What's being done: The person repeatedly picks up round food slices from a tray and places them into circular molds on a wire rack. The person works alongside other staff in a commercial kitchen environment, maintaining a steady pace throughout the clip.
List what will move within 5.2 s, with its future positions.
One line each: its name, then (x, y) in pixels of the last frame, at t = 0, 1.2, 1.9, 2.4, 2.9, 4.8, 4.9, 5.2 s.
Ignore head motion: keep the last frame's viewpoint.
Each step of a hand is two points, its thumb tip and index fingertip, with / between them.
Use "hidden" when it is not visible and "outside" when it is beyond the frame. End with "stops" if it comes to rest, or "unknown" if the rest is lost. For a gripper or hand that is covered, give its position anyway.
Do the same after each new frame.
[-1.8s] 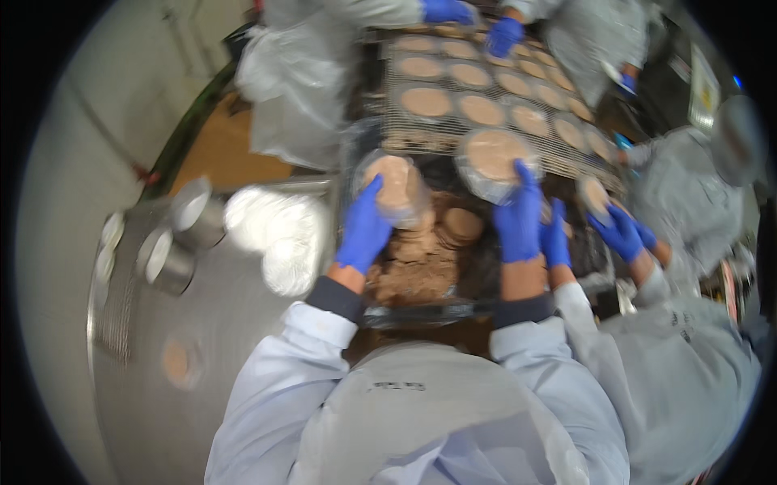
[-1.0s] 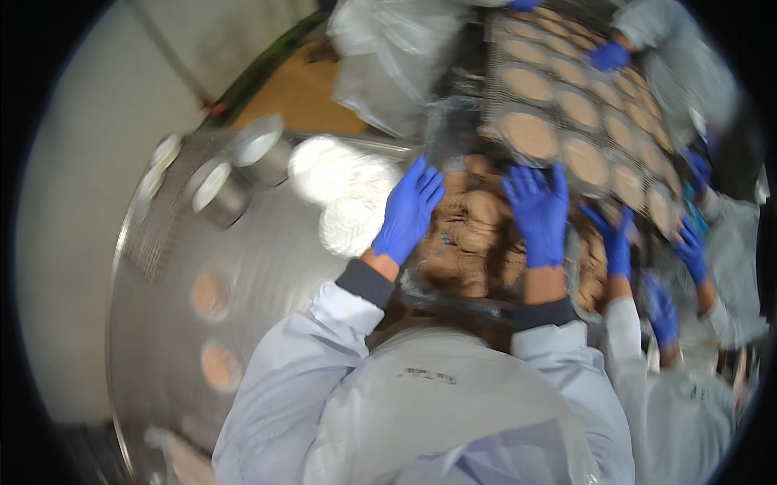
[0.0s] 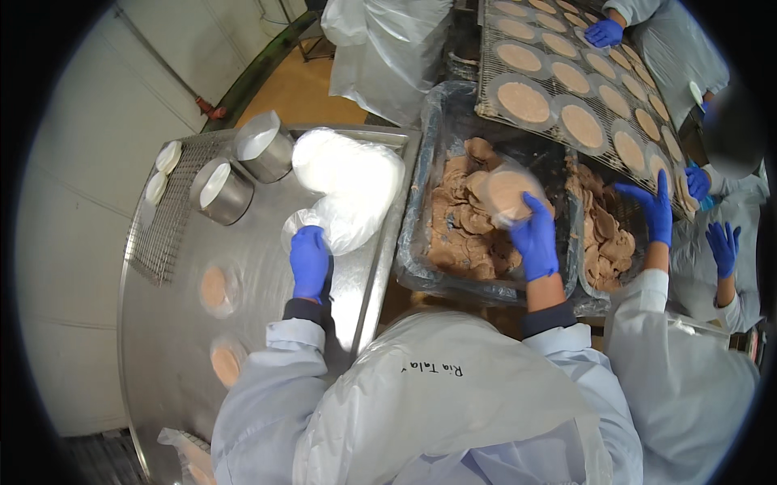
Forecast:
round meat patty on plastic film: (511, 194) (503, 164) (290, 200) (189, 370) stops
round meat patty on plastic film: (518, 57) (518, 57) (293, 199) hidden hidden hidden hidden hidden
round meat patty on plastic film: (571, 78) (571, 78) (522, 190) hidden hidden hidden hidden hidden
round meat patty on plastic film: hidden (532, 76) (532, 76) (532, 76) (528, 133) hidden hidden hidden
round meat patty on plastic film: hidden (577, 87) (577, 87) (577, 87) (573, 171) hidden hidden hidden
round meat patty on plastic film: hidden hidden hidden (539, 30) (539, 30) (539, 30) (539, 30) (515, 113)
round meat patty on plastic film: hidden hidden hidden (584, 50) (584, 50) (584, 50) (584, 50) (583, 152)
left hand: (318, 235)/(319, 227) (463, 137)/(486, 141) (301, 218)/(300, 203) (351, 165)/(350, 149) (493, 131)/(503, 122) (346, 169)/(347, 162) (380, 150)/(385, 145) (512, 126)/(516, 120)
right hand: (527, 190)/(517, 181) (620, 164)/(586, 158) (539, 196)/(524, 184) (604, 133)/(616, 122) (606, 168)/(578, 147) (571, 139)/(546, 137) (579, 137)/(553, 133) (576, 163)/(566, 152)

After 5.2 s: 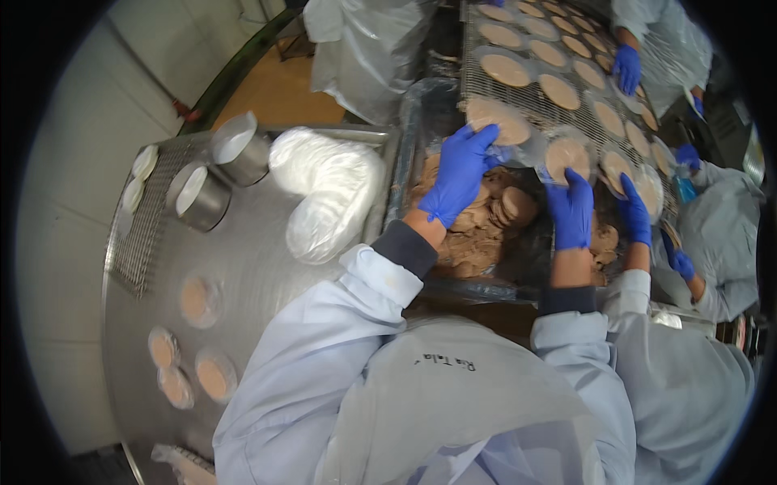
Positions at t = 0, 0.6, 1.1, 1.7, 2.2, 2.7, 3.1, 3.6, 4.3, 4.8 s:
round meat patty on plastic film: (498, 121) (446, 184) hidden hidden hidden hidden hidden hidden hidden hidden
round meat patty on plastic film: (504, 69) (504, 69) (502, 126) (493, 160) (492, 120) (154, 272) (154, 313) stops
round meat patty on plastic film: (559, 91) (559, 91) (563, 149) hidden hidden hidden hidden hidden hidden hidden
round meat patty on plastic film: hidden (517, 68) (517, 68) (517, 68) (500, 114) hidden hidden hidden hidden hidden
round meat patty on plastic film: hidden hidden (621, 106) (621, 106) (562, 130) (543, 178) (506, 155) hidden hidden hidden
round meat patty on plastic film: hidden hidden (549, 38) (549, 38) (549, 38) (549, 38) (549, 38) (513, 145) (423, 156) (427, 158)
round meat patty on plastic film: hidden hidden (582, 67) (582, 67) (582, 67) (582, 67) (582, 67) (584, 168) hidden hidden
round meat patty on plastic film: hidden hidden hidden hidden hidden hidden (565, 99) (565, 99) (565, 99) (558, 132)
left hand: (492, 130)/(495, 123) (308, 214)/(312, 210) (500, 148)/(490, 130) (472, 146)/(483, 146) (482, 117)/(489, 114) (173, 275)/(162, 271) (307, 161)/(303, 146) (479, 137)/(484, 131) (391, 128)/(411, 131) (432, 137)/(448, 134)
right hand: (555, 164)/(545, 153) (469, 178)/(455, 164) (567, 156)/(553, 143) (531, 145)/(531, 131) (566, 143)/(549, 132) (555, 183)/(547, 172) (548, 152)/(524, 140) (577, 159)/(567, 149) (565, 180)/(549, 175) (573, 140)/(554, 125)

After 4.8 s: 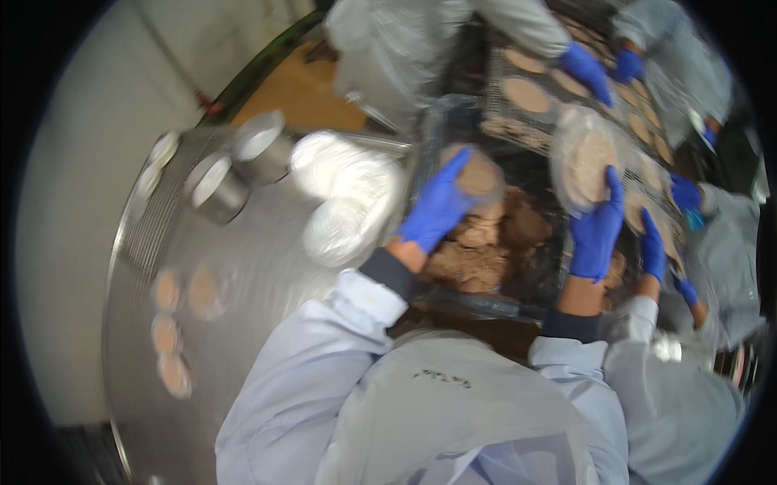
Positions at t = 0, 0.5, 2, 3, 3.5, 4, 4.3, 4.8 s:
round meat patty on plastic film: (474, 173) (230, 300) hidden hidden hidden hidden hidden hidden
round meat patty on plastic film: hidden hidden (554, 184) (500, 191) (481, 165) (229, 317) stops
round meat patty on plastic film: hidden hidden (577, 107) (577, 107) (568, 182) (542, 157) hidden hidden
round meat patty on plastic film: hidden hidden hidden (569, 89) (569, 89) (569, 89) (569, 89) (495, 130)
round meat patty on plastic film: hidden hidden hidden (607, 115) (607, 115) (607, 115) (607, 115) (564, 174)
left hand: (471, 156)/(485, 156) (259, 281)/(266, 270) (466, 163)/(460, 152) (473, 164)/(490, 169) (457, 170)/(457, 161) (316, 242)/(316, 223) (473, 133)/(484, 133) (456, 133)/(473, 125)
right hand: (600, 173)/(584, 158) (538, 160)/(523, 157) (583, 187)/(557, 167) (577, 194)/(570, 185) (577, 194)/(569, 184) (565, 174)/(562, 159) (612, 175)/(598, 174) (568, 179)/(559, 161)

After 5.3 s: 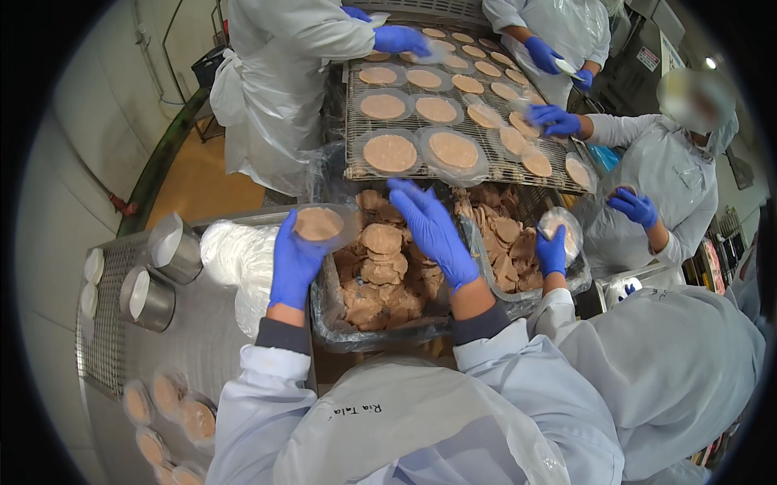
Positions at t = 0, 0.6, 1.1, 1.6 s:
round meat patty on plastic film: (318, 223) (338, 227) (149, 403) (191, 420)
round meat patty on plastic film: (453, 150) (438, 160) hidden hidden
round meat patty on plastic film: (382, 107) (382, 107) (382, 107) (382, 180)
round meat patty on plastic film: (436, 109) (436, 109) (436, 109) (450, 175)
left hand: (294, 212)/(316, 207) (337, 213)/(347, 203) (169, 385)/(167, 378) (373, 182)/(378, 178)
right hand: (400, 198)/(398, 183) (463, 164)/(448, 157) (359, 192)/(343, 188) (463, 176)/(450, 168)

